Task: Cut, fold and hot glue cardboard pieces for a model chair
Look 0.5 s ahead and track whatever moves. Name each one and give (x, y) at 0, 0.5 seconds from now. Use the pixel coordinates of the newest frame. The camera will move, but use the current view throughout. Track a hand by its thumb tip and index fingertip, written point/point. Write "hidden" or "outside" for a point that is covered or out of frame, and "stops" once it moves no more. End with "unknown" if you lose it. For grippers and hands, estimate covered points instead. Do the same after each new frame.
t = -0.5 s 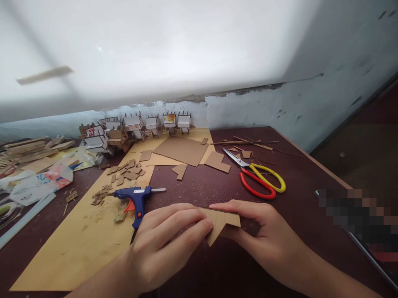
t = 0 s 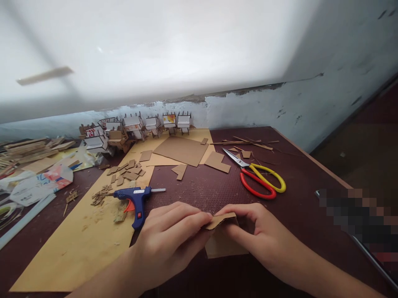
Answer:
right hand: (217, 223)/(210, 230) (216, 224)/(215, 236)

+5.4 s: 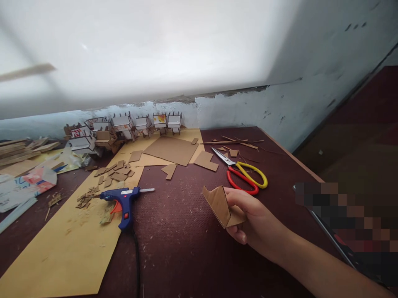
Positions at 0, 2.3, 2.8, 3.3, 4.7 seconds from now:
joined brown cardboard chair piece: (223, 208) (208, 219) (206, 216) (203, 218) (205, 219)
right hand: (219, 200)/(223, 211) (207, 209)/(210, 212) (205, 208)/(207, 211) (202, 211)/(205, 213) (202, 208)/(204, 212)

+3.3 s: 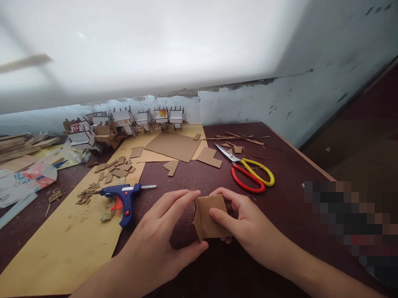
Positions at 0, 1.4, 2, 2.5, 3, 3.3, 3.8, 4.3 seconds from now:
left hand: (195, 235)/(200, 194) (195, 234)/(202, 196) (198, 235)/(200, 197) (198, 239)/(200, 211) stops
right hand: (207, 209)/(210, 212) (207, 206)/(209, 211) (210, 201)/(207, 195) (219, 201)/(216, 200) (218, 206)/(215, 207) (221, 234)/(211, 218) stops

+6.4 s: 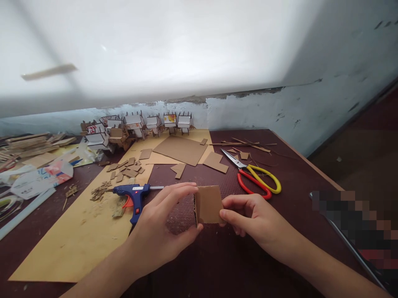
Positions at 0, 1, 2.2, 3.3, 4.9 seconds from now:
joined brown cardboard chair piece: (208, 205) (209, 206) (203, 202) (199, 208) (209, 208)
left hand: (192, 220)/(198, 190) (193, 224)/(200, 190) (204, 216)/(209, 214) (189, 202)/(186, 209) (199, 213)/(201, 219)
right hand: (217, 212)/(217, 222) (216, 211)/(217, 220) (211, 219)/(215, 227) (213, 206)/(215, 212) (212, 215)/(207, 205)

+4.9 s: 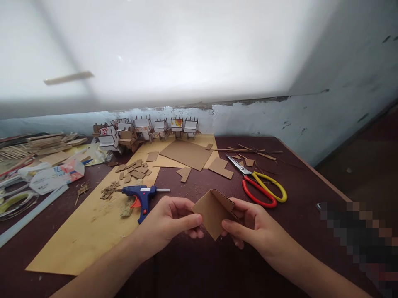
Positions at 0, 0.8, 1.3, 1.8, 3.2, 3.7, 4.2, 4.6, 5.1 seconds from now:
joined brown cardboard chair piece: (215, 213) (90, 234) (109, 226) (110, 228) (204, 205) (201, 199) (202, 208) stops
blue hot glue gun: (142, 195) (142, 195) (139, 188) (217, 152) (249, 208) (248, 206) (238, 211) stops
left hand: (206, 217)/(207, 223) (100, 223)/(101, 220) (107, 214)/(116, 213) (120, 218)/(119, 216) (203, 195)/(207, 206) (204, 196)/(203, 207) (204, 199)/(207, 214) (204, 200)/(206, 216) (206, 201)/(205, 217)
right hand: (218, 219)/(213, 210) (150, 211)/(163, 217) (148, 197)/(152, 191) (211, 164)/(214, 164) (230, 216)/(224, 213) (229, 213)/(225, 217) (220, 222)/(225, 240) (219, 221)/(217, 229) (220, 220)/(213, 228)

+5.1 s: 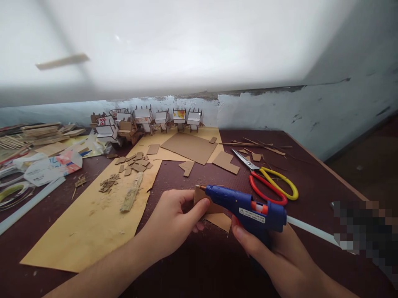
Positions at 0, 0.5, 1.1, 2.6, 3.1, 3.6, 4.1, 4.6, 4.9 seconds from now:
joined brown cardboard chair piece: (211, 208) (212, 207) (211, 206) (209, 202) (208, 200) (208, 200) (209, 200) (207, 198) (207, 197)
left hand: (214, 199)/(211, 216) (214, 198)/(211, 214) (213, 197)/(214, 211) (211, 195)/(210, 208) (209, 194)/(208, 209) (209, 194)/(208, 209) (208, 194)/(208, 209) (206, 192)/(204, 207) (207, 191)/(207, 204)
right hand: (232, 221)/(222, 229) (231, 221)/(219, 223) (235, 221)/(231, 234) (237, 221)/(245, 242) (238, 219)/(242, 240) (237, 219)/(243, 239) (237, 218)/(244, 240) (238, 217)/(246, 237) (239, 215)/(239, 231)

